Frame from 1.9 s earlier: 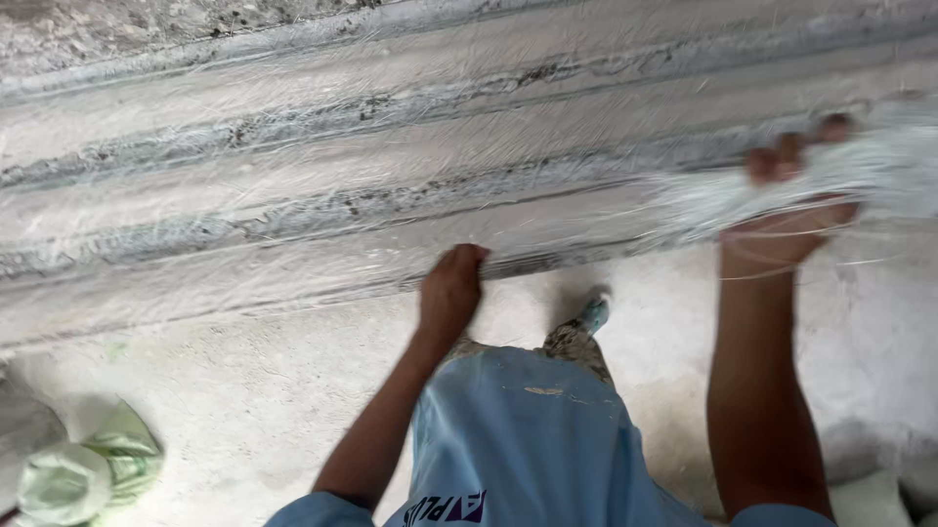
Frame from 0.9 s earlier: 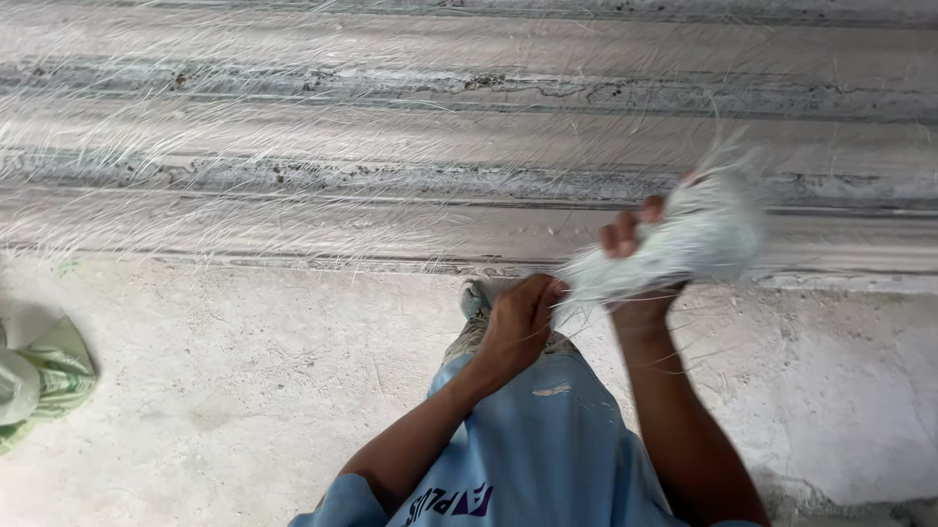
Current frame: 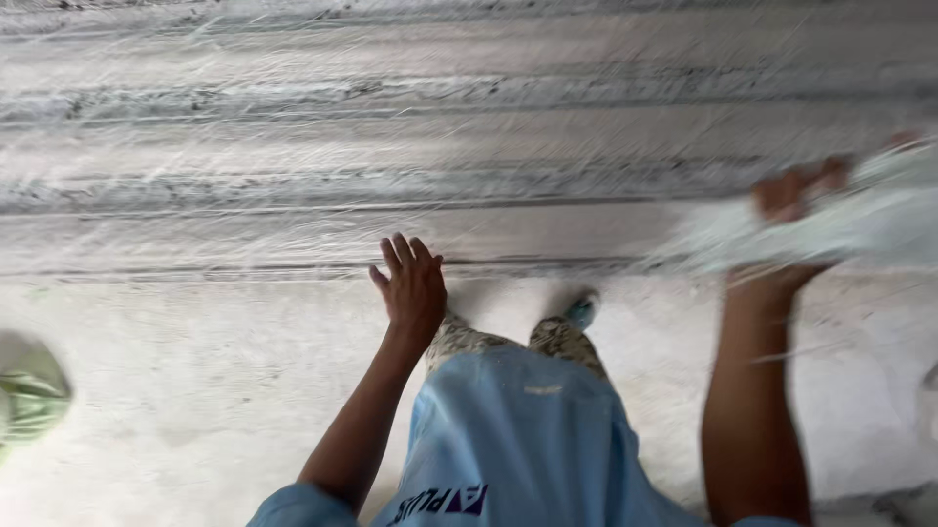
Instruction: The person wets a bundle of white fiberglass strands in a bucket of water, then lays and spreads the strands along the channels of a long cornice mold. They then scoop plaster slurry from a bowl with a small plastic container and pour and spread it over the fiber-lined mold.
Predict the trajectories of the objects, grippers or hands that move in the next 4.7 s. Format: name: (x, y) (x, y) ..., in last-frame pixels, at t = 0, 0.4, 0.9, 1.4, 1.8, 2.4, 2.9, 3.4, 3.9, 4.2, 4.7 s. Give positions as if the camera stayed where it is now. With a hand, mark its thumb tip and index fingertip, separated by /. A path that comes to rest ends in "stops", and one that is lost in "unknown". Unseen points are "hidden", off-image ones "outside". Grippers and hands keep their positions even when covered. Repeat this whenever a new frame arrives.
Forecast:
bundle of white fiberglass strands: (821, 222) (840, 182) (731, 219) (786, 173) (791, 205) (816, 245) (874, 211) outside outside outside outside
left hand: (445, 254)/(429, 239) (509, 274)/(516, 271) (572, 277)/(583, 264) (303, 251)/(276, 240) (570, 270)/(574, 265) (622, 281)/(626, 279) (725, 284)/(715, 287) (694, 249)/(672, 224) (642, 245)/(617, 235) (782, 280)/(771, 287) (847, 274)/(822, 274)
right hand: (892, 206)/(876, 144) (873, 191)/(850, 117) (767, 221)/(727, 156) (813, 148)/(779, 149) (800, 194)/(773, 171) (856, 218)/(801, 211) (864, 193)/(829, 166) outside outside outside/(925, 208) outside

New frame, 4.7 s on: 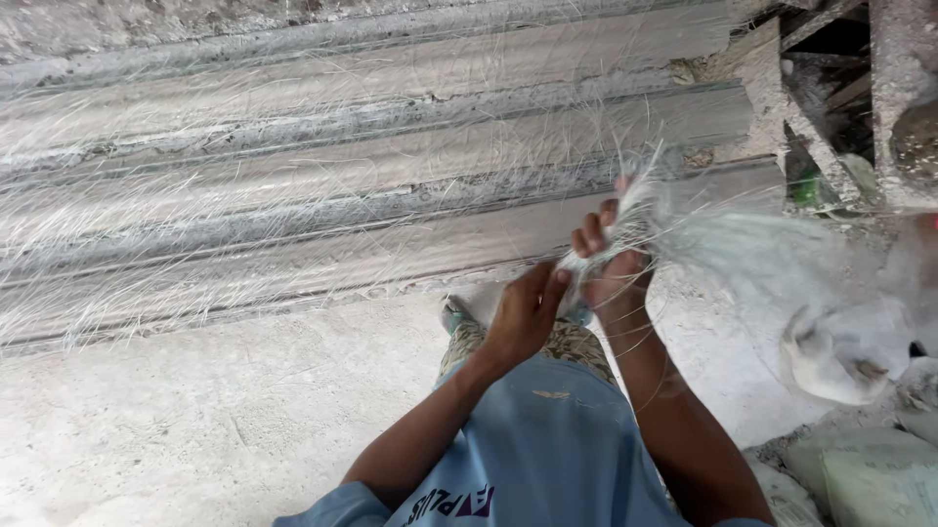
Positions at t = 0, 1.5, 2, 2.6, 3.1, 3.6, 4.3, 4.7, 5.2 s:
bundle of white fiberglass strands: (645, 227) (875, 137) (843, 180) (846, 173) outside outside outside outside outside
left hand: (546, 273)/(544, 273) (588, 238)/(583, 245) (663, 240)/(663, 243) (756, 234)/(748, 242) (796, 208)/(765, 197) (718, 204)/(702, 213) (802, 211)/(794, 196) (678, 188)/(664, 185) (756, 192)/(747, 194)
right hand: (651, 211)/(626, 186) (898, 117)/(875, 119) (849, 163)/(828, 156) (854, 155)/(823, 154) outside outside outside/(934, 134) outside outside

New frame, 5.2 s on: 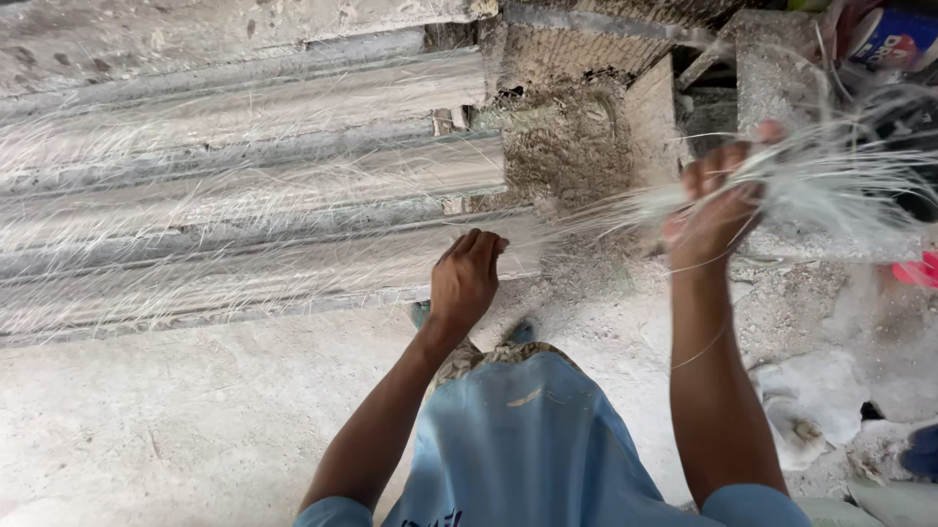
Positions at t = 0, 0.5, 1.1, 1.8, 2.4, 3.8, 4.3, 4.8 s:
bundle of white fiberglass strands: (762, 173) (646, 220) (851, 87) (757, 60) (666, 71) (373, 158) (169, 212) (230, 187)
left hand: (497, 245)/(495, 247) (540, 257)/(539, 245) (443, 160)/(440, 165) (433, 162)/(442, 168) (226, 156)/(230, 166) (1, 196)/(8, 201) (109, 253)/(140, 240) (54, 309)/(66, 304)
right hand: (769, 152)/(761, 125) (664, 202)/(648, 172) (901, 44)/(861, 48) (768, 30)/(757, 0) (677, 38)/(663, 22) (360, 127)/(365, 110) (160, 184)/(157, 175) (202, 145)/(231, 110)

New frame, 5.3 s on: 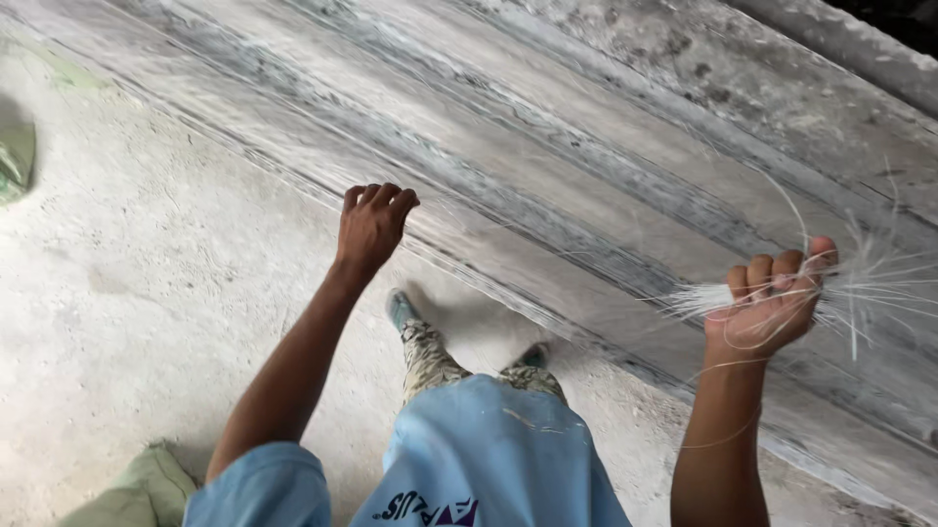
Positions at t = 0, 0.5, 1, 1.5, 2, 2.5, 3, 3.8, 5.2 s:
bundle of white fiberglass strands: (784, 290) (554, 195) (388, 151) (461, 128) (244, 46) outside outside outside outside
left hand: (412, 203)/(413, 200) (297, 154)/(301, 152) (312, 169)/(324, 165) (254, 148)/(256, 145) (181, 87)/(196, 64) (272, 29)/(279, 23) outside outside outside
right hand: (818, 257)/(812, 247) (560, 160)/(569, 146) (399, 116)/(405, 98) (488, 99)/(486, 77) (263, 23)/(255, 7) outside outside outside outside

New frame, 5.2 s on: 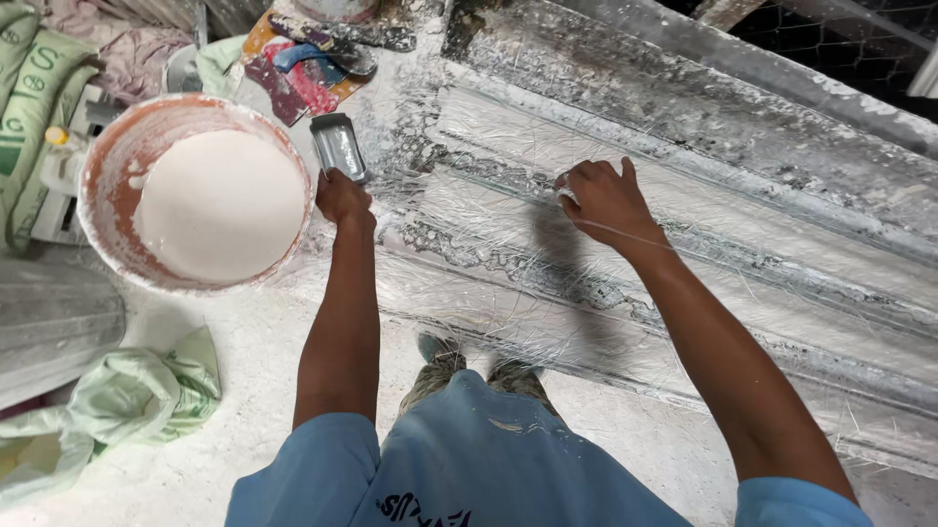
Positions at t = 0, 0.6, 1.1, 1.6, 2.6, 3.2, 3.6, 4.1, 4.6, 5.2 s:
small gray plastic container: (339, 149) (392, 156) (437, 216) (387, 230) (208, 185) (188, 188) (196, 210) (231, 214) (214, 168) (422, 168)
left hand: (326, 155)/(327, 153) (373, 187)/(369, 158) (415, 241)/(426, 222) (345, 249)/(344, 220) (233, 210)/(218, 170) (226, 207)/(192, 168) (211, 184)/(172, 177) (259, 207)/(225, 194) (194, 187)/(196, 162) (380, 165)/(392, 155)
right hand: (564, 201)/(563, 190) (546, 183)/(537, 205) (609, 177)/(597, 189) (581, 172)/(571, 166) (471, 261)/(460, 258) (456, 260)/(446, 260) (474, 257)/(462, 256) (469, 259)/(459, 257) (461, 251)/(450, 248) (568, 326)/(560, 314)

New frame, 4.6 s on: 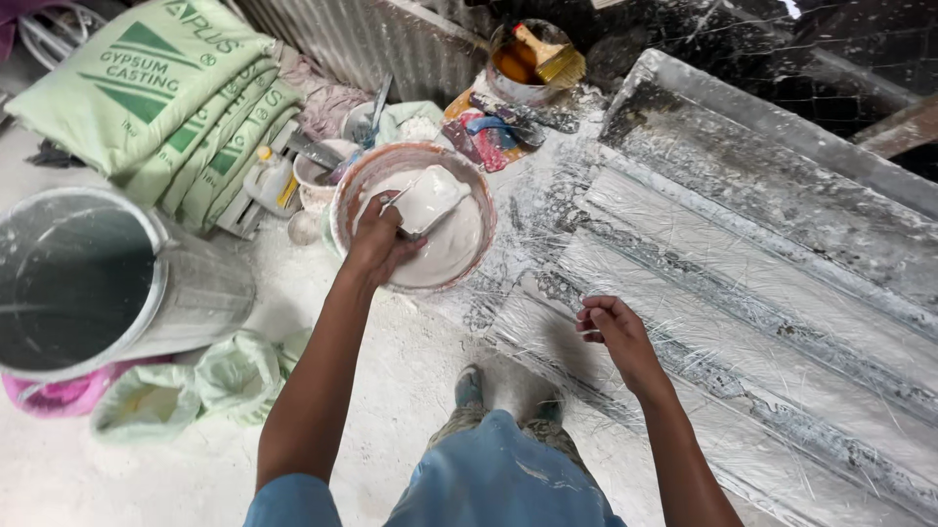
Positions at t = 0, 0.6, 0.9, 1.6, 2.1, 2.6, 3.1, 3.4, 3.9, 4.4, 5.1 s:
small gray plastic container: (428, 201) (585, 231) (587, 252) (617, 270) (774, 342) outside outside outside outside outside outside
left hand: (401, 212)/(404, 194) (551, 222)/(558, 216) (569, 243)/(568, 234) (612, 263)/(607, 244) (778, 337)/(770, 313) outside outside outside outside outside outside
right hand: (597, 309)/(584, 304) (686, 406)/(677, 392) (704, 467)/(697, 452) (734, 485)/(724, 470) outside outside outside outside outside outside outside

